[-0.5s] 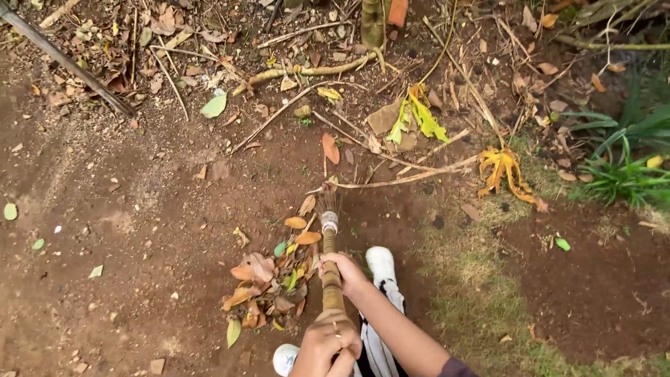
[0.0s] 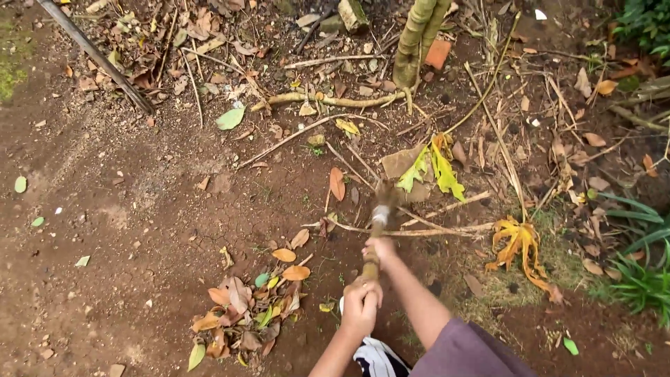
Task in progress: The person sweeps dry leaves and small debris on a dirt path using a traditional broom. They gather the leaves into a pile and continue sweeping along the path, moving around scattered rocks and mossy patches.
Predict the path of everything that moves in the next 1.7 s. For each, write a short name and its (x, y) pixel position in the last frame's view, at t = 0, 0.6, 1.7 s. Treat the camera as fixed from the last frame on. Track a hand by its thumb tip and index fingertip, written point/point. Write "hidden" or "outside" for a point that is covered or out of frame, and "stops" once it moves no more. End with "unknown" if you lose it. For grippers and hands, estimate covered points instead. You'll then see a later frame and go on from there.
bamboo-handled broom: (375, 243) (295, 247) (372, 258)
left hand: (370, 294)/(375, 307) (319, 306)/(337, 325) (382, 303)/(388, 321)
right hand: (365, 241)/(366, 240) (286, 256)/(285, 256) (359, 256)/(361, 255)

